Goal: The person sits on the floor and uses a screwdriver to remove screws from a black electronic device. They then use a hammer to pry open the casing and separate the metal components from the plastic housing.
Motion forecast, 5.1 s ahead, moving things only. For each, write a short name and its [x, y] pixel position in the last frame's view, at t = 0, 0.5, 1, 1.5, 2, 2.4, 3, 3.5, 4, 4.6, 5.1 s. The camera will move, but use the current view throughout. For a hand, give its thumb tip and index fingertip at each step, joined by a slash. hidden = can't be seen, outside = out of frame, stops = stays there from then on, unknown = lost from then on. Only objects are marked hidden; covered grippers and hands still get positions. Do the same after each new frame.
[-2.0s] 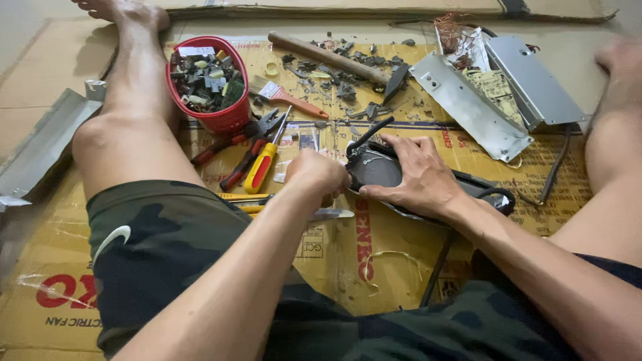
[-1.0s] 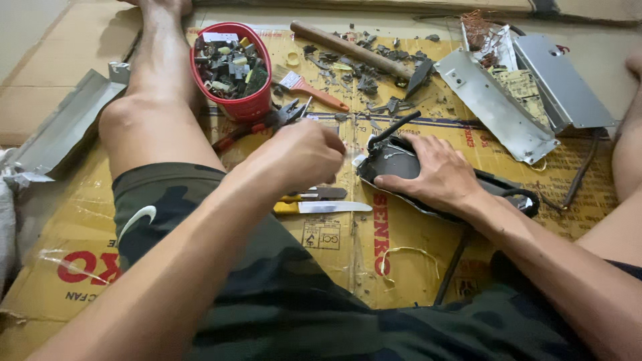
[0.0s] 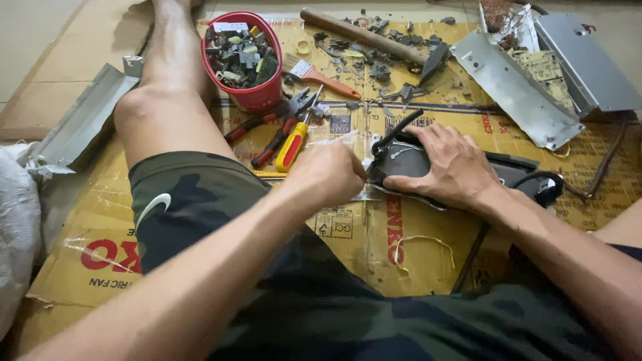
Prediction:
left hand: [356, 179]/[365, 183] [362, 163]/[362, 171] [362, 160]/[359, 175] [356, 199]/[358, 189] [363, 167]/[356, 167] [366, 176]/[354, 173] [365, 190]/[362, 191] [362, 173]/[350, 183] [351, 175]/[354, 181] [374, 149]/[367, 159] [372, 154]/[362, 155]
right hand: [388, 181]/[411, 128] [389, 178]/[411, 128] [390, 176]/[412, 126] [390, 174]/[416, 126] [389, 172]/[413, 127] [388, 168]/[413, 125] [390, 165]/[419, 122] [391, 172]/[419, 127] stops

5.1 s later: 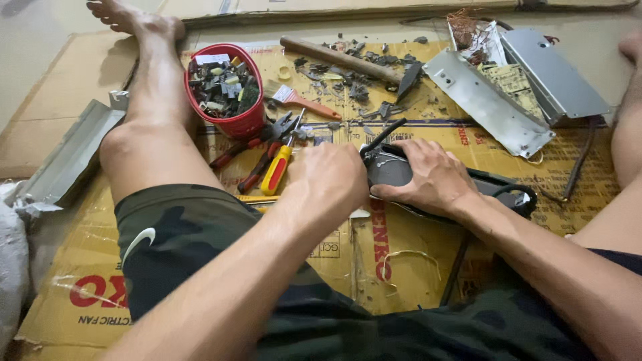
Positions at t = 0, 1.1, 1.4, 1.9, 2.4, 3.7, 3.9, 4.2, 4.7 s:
wooden-handled screwdriver: hidden [336, 187] [341, 192] [338, 184] [335, 175] [353, 181] [354, 182] [353, 183] [345, 183]
yellow-handled knife: [357, 213] [357, 213] [357, 213] [331, 242] [339, 241] stops
left hand: [351, 174]/[343, 176] [333, 180]/[336, 173] [339, 188]/[349, 187] [322, 222]/[327, 221] [352, 189]/[355, 195] [349, 200]/[357, 201] [350, 197]/[357, 197] [352, 200]/[354, 200] [346, 195]/[343, 202]

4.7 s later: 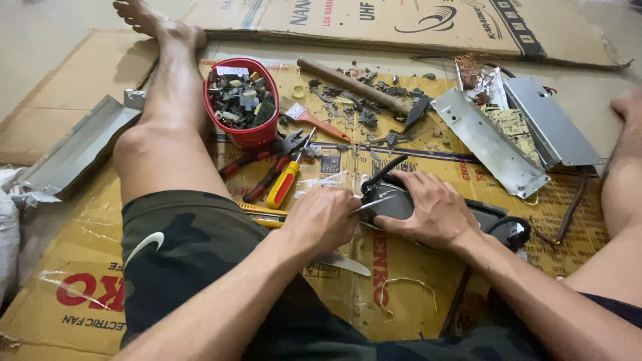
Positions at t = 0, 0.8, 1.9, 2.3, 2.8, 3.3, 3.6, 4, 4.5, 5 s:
wooden-handled screwdriver: [362, 208] [290, 182] [314, 188] [294, 190] stops
yellow and red screwdriver: [288, 175] [288, 175] [288, 175] [296, 174] [312, 238] [332, 235] [348, 222] [355, 214] [365, 204] [345, 209]
left hand: [350, 216]/[346, 223] [322, 180]/[315, 190] [307, 201]/[301, 194] [291, 190]/[277, 178] [345, 229]/[339, 232] [355, 231]/[352, 233] [349, 228]/[350, 225] [378, 216]/[379, 224] [381, 206]/[367, 232] [359, 195]/[359, 201]
right hand: [377, 218]/[392, 172] [380, 201]/[407, 160] [389, 202]/[417, 152] [391, 199]/[422, 159] [388, 201]/[419, 159] [387, 202]/[421, 160] [381, 204]/[416, 159] [397, 206]/[431, 169] stops

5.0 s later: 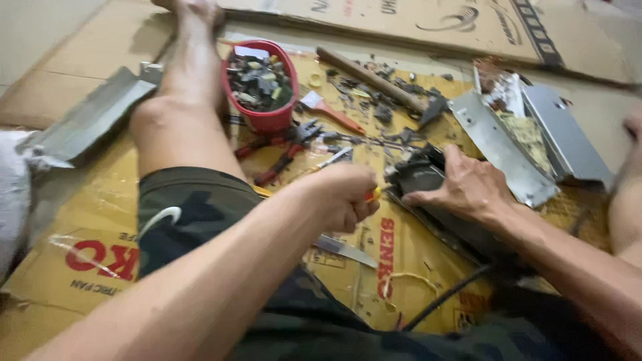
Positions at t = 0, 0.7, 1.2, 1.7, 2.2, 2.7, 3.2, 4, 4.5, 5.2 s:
black electronic device: [459, 209] [461, 210] [463, 212] [450, 216] [467, 221] [467, 220] [467, 218] [468, 219] [468, 222] [472, 225]
yellow and red screwdriver: [373, 194] [381, 184] [387, 176] [393, 120] [421, 110] [431, 110] [435, 112] [435, 120] [448, 117] [448, 126]
left hand: [370, 186]/[368, 192] [369, 187]/[365, 197] [381, 185]/[378, 165] [405, 140]/[401, 112] [442, 134]/[421, 117] [444, 127]/[448, 78] [438, 123]/[455, 83] [454, 126]/[440, 89] [445, 128]/[475, 98] [468, 146]/[440, 120]
right hand: [406, 203]/[445, 169] [405, 192]/[445, 166] [406, 191]/[445, 164] [409, 195]/[421, 158] [391, 176]/[398, 183] [398, 180]/[400, 194] [399, 177]/[401, 191] [397, 182]/[404, 196] [399, 183]/[396, 174] [402, 183]/[400, 183]

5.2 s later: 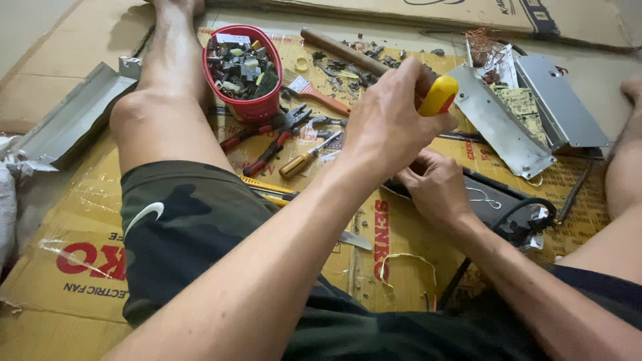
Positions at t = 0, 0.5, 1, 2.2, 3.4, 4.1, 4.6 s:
yellow and red screwdriver: [435, 100] [421, 102] [423, 107] [428, 107] [419, 106] [429, 108] [433, 103]
left hand: [457, 120]/[426, 95] [447, 133]/[412, 110] [436, 134]/[424, 99] [438, 139]/[409, 111] [446, 126]/[416, 86] [438, 125]/[425, 99] [431, 131]/[424, 111]
right hand: [394, 165]/[393, 165] [391, 161]/[391, 164] [390, 161]/[392, 163] [394, 162]/[396, 159] [392, 167]/[396, 166] [398, 167]/[405, 171] [404, 165]/[414, 179]

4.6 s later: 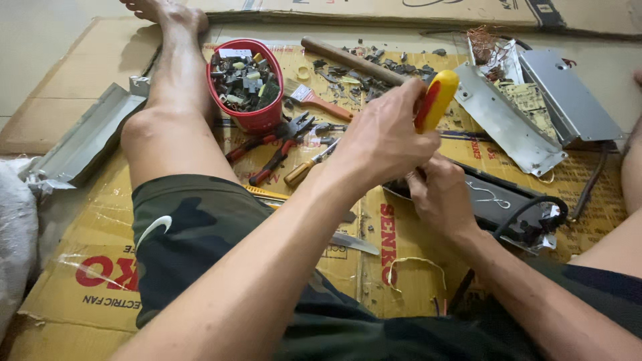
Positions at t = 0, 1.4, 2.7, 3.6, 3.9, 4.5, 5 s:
yellow and red screwdriver: [433, 107] [422, 116] [349, 173] [322, 186] [328, 203] [351, 191] [363, 185]
left hand: [433, 135]/[425, 115] [427, 146]/[409, 122] [374, 168]/[366, 169] [319, 181]/[309, 181] [334, 205]/[325, 211] [357, 196]/[325, 201] [363, 178]/[329, 187]
right hand: [409, 169]/[420, 183] [406, 164]/[406, 170] [399, 187]/[411, 155] stops

